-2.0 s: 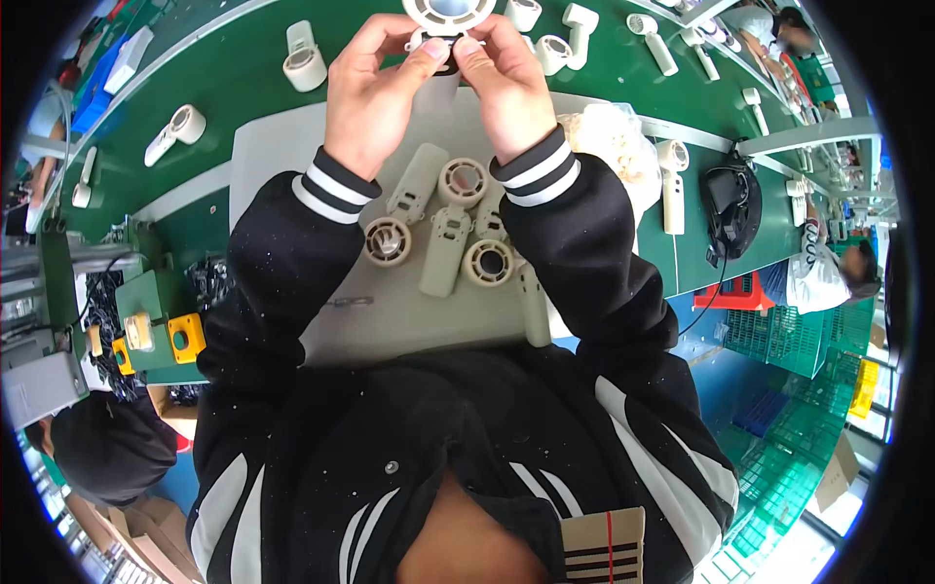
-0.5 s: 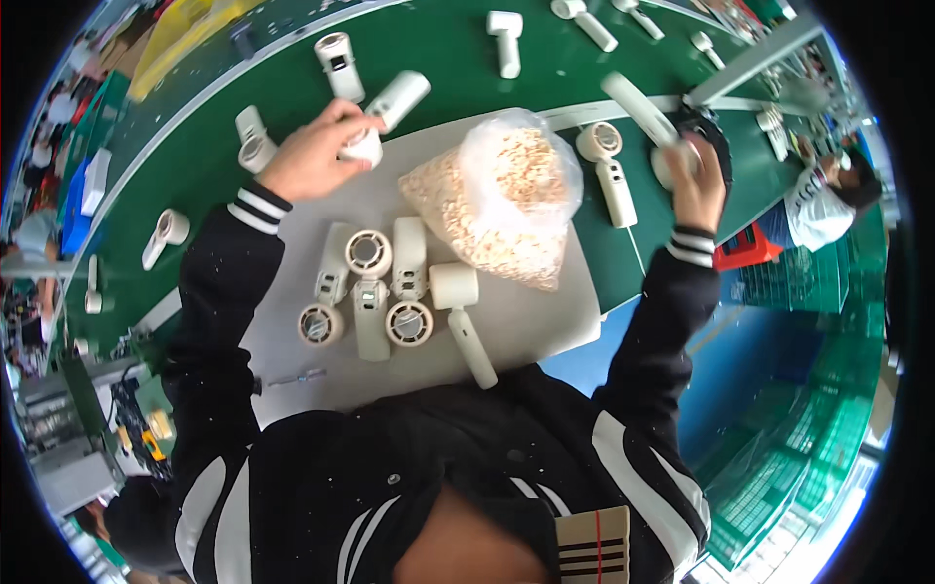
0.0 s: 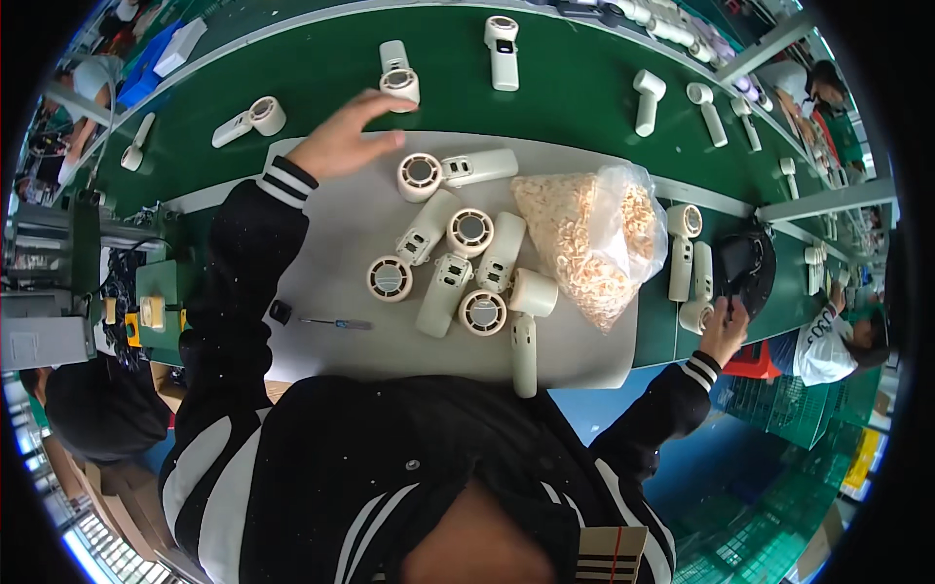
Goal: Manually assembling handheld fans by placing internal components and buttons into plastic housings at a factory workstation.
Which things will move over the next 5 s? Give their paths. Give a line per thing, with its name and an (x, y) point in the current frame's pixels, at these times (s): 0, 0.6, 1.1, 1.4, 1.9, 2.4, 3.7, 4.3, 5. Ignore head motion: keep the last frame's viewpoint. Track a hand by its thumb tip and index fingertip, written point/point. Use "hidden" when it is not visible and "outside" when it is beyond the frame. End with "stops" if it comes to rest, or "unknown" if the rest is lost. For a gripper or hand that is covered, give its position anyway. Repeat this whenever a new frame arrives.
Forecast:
white handheld fan: (701, 285) (680, 287) stops
white handheld fan: (396, 73) (355, 108) (315, 241) (315, 241) (315, 241) (315, 241) (308, 234) (280, 225) (267, 146)
black fan display cover: hidden hidden (251, 298) (255, 291) (251, 250) (256, 246) (313, 226) (300, 212) (302, 130)
left hand: (401, 137)/(410, 117) (327, 140)/(346, 110) (262, 238)/(280, 210) (253, 301)/(262, 276) (258, 259)/(263, 235) (281, 248)/(276, 226) (313, 234)/(312, 218) (308, 228)/(294, 200) (309, 135)/(305, 120)
right hand: (719, 290)/(723, 290) (629, 231)/(623, 212) (671, 191)/(670, 180) (415, 205)/(395, 200) (346, 235)/(340, 235) (333, 234)/(328, 225) (342, 225)/(337, 213) (334, 218)/(325, 198) (363, 164)/(359, 117)

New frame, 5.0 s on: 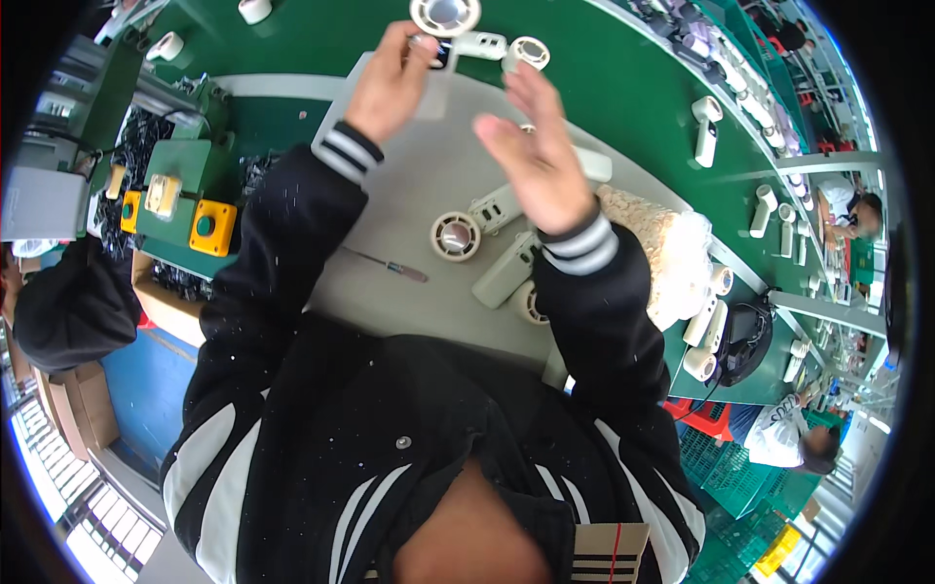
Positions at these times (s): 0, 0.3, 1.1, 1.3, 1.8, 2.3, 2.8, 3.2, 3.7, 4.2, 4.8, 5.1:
white handheld fan: (437, 51) (553, 66) stops
white handheld fan: (501, 50) (501, 50) (421, 146) (417, 162) stops
black fan display cover: hidden hidden hidden hidden (265, 165) (386, 121) (387, 126) (391, 130) (392, 134) (392, 136) (394, 139) (412, 147)
left hand: (430, 61)/(429, 44) (468, 12)/outside (404, 170)/(384, 134) (301, 160)/(292, 135) (280, 170)/(274, 159) (375, 129)/(387, 109) (381, 138)/(390, 113) (383, 142)/(392, 117) (385, 142)/(396, 120) (385, 144)/(396, 121) (390, 144)/(402, 121) (402, 154)/(412, 128)
right hand: (509, 119)/(521, 72) (724, 231)/(723, 214) (681, 260)/(682, 242) (687, 268)/(688, 249) (709, 257)/(706, 251) (536, 168)/(520, 149) (438, 164)/(431, 160) (431, 165)/(429, 160) (428, 163)/(435, 159) (426, 162)/(423, 159) (439, 152)/(443, 151) (436, 158)/(441, 158)

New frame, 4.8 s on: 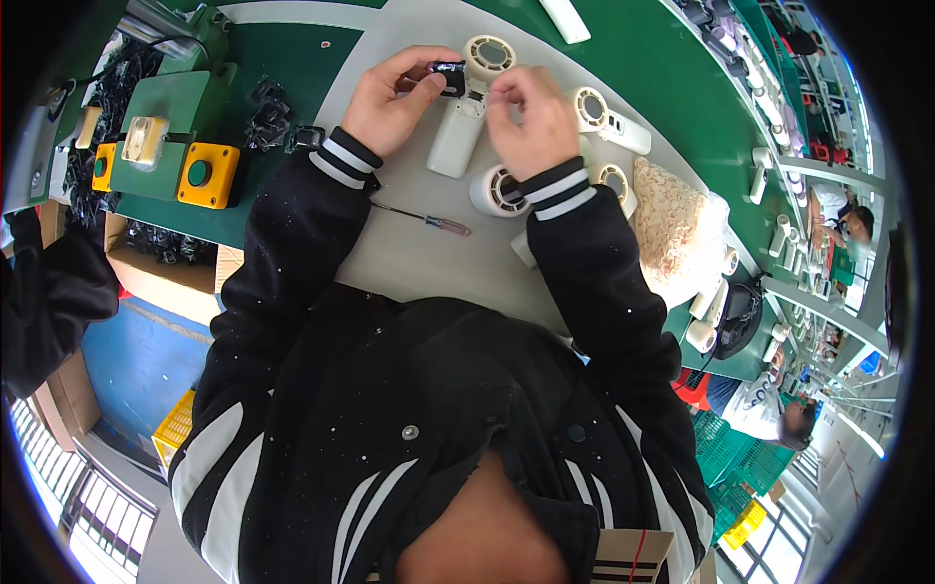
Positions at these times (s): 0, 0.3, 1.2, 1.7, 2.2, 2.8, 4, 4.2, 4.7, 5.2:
white handheld fan: (469, 107) (469, 107) (470, 104) (498, 62) (606, 40) (640, 21) stops
white handheld fan: hidden hidden hidden outside outside outside (432, 110) stops
black fan display cover: (447, 77) (465, 89) (472, 95) (495, 62) (579, 72) hidden hidden hidden hidden hidden
black fan display cover: hidden hidden hidden hidden hidden hidden (309, 126) (344, 99) (381, 74) (397, 86)
left hand: (440, 82)/(460, 59) (454, 95)/(471, 68) (455, 96)/(454, 85) (482, 77)/(483, 49) (588, 49)/(581, 38) outside (314, 134)/(321, 117) (353, 116)/(352, 103) (372, 88)/(380, 65) (387, 96)/(397, 68)
right hand: (494, 99)/(499, 98) (490, 104)/(494, 105) (485, 107)/(494, 119) (505, 81)/(505, 55) (599, 64)/(604, 37) (741, 233)/(740, 216) (579, 133)/(568, 116) (491, 118)/(478, 107) (455, 120)/(449, 117) (448, 115)/(448, 116)

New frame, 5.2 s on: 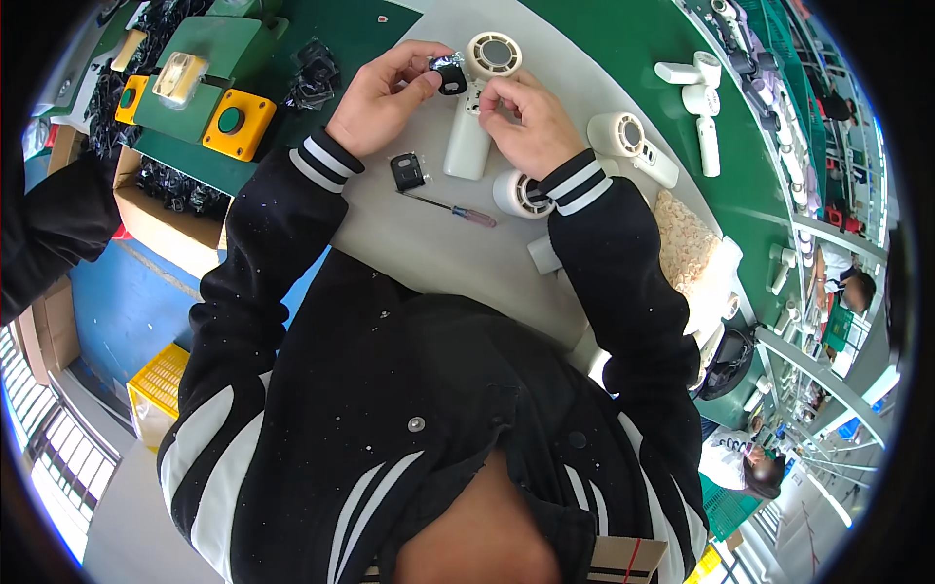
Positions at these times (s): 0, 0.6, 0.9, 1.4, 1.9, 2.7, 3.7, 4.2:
white handheld fan: (478, 105) (478, 105) (478, 105) (482, 98) (584, 51) (740, 152) stops
white handheld fan: outside outside outside outside outside outside (478, 67) (478, 67)
black fan display cover: (447, 74) (454, 77) (481, 96) (486, 90) (575, 84) hidden hidden hidden
left hand: (435, 82)/(451, 57) (443, 85)/(459, 58) (464, 97)/(477, 78) (471, 99)/(467, 80) (574, 75)/(578, 45) outside (375, 65)/(366, 33) (311, 71)/(326, 47)
right hand: (490, 113)/(491, 115) (496, 104)/(497, 101) (496, 103)/(501, 107) (499, 98)/(500, 91) (586, 80)/(596, 51) (764, 302)/(767, 285) (736, 284)/(735, 275) (656, 143)/(649, 124)

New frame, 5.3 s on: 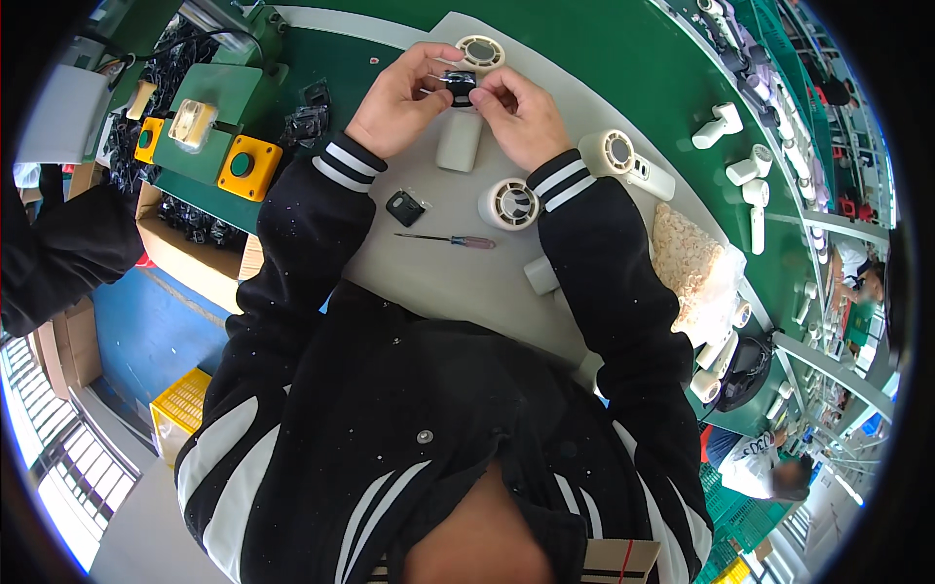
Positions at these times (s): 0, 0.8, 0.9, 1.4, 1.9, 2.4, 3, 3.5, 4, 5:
white handheld fan: (630, 165) (630, 165) (630, 165) (630, 165) (630, 165) (526, 100) (491, 110) stops
white handheld fan: (466, 102) (492, 73) (512, 64) (704, 132) (717, 118) stops
black fan display cover: (460, 86) (493, 73) (512, 69) (703, 136) (722, 116) stops
black fan display cover: hidden hidden hidden hidden hidden hidden hidden (315, 96) (409, 64) (448, 73)
left hand: (441, 102)/(464, 64) (479, 88)/(479, 64) (504, 85)/(504, 56) (702, 127)/(700, 111) (652, 117)/(644, 92) (478, 74)/(507, 67) (457, 59)/(513, 57) (308, 101)/(320, 76) (402, 67)/(417, 59) (454, 85)/(461, 67)
right hand: (480, 100)/(483, 102) (503, 91)/(506, 68) (523, 84)/(526, 60) (711, 134)/(717, 113) (753, 309)/(753, 293) (712, 295)/(715, 278) (744, 297)/(742, 308) (746, 291)/(747, 281) (642, 150)/(635, 123) (501, 118)/(497, 114)

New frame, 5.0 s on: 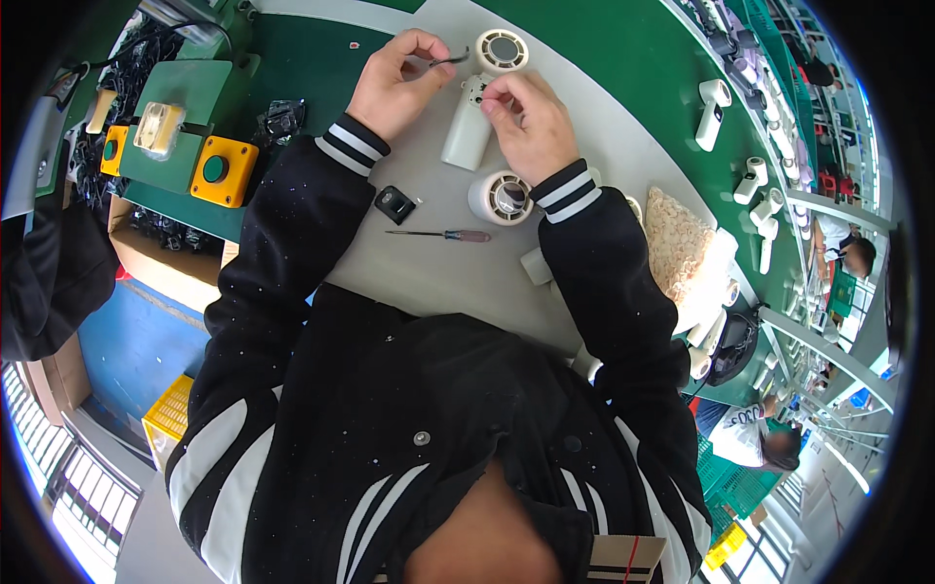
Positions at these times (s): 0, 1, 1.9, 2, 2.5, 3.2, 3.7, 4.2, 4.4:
white handheld fan: (479, 99) (487, 99) (561, 77) (623, 107) (681, 79) (710, 118) stops
white handheld fan: (507, 197) (507, 197) (507, 197) (507, 197) (507, 197) (526, 131) (532, 143) stops
black fan display cover: (443, 60) (502, 92) (578, 116) (628, 138) (692, 83) (714, 117) stops
black fan display cover: hidden hidden hidden hidden hidden hidden hidden (313, 99) (428, 114)
left hand: (440, 70)/(449, 51) (469, 89)/(468, 81) (518, 89)/(524, 52) (562, 88)/(567, 55) (650, 92)/(643, 71) (516, 194)/(543, 199) (297, 120)/(306, 90) (326, 112)/(334, 93) (423, 115)/(444, 81)
right hand: (492, 104)/(488, 100) (498, 102)/(503, 112) (535, 85)/(540, 56) (567, 91)/(576, 59) (766, 282)/(776, 264) (703, 273)/(707, 254) (759, 284)/(756, 276) (652, 189)/(643, 165) (584, 149)/(572, 140)

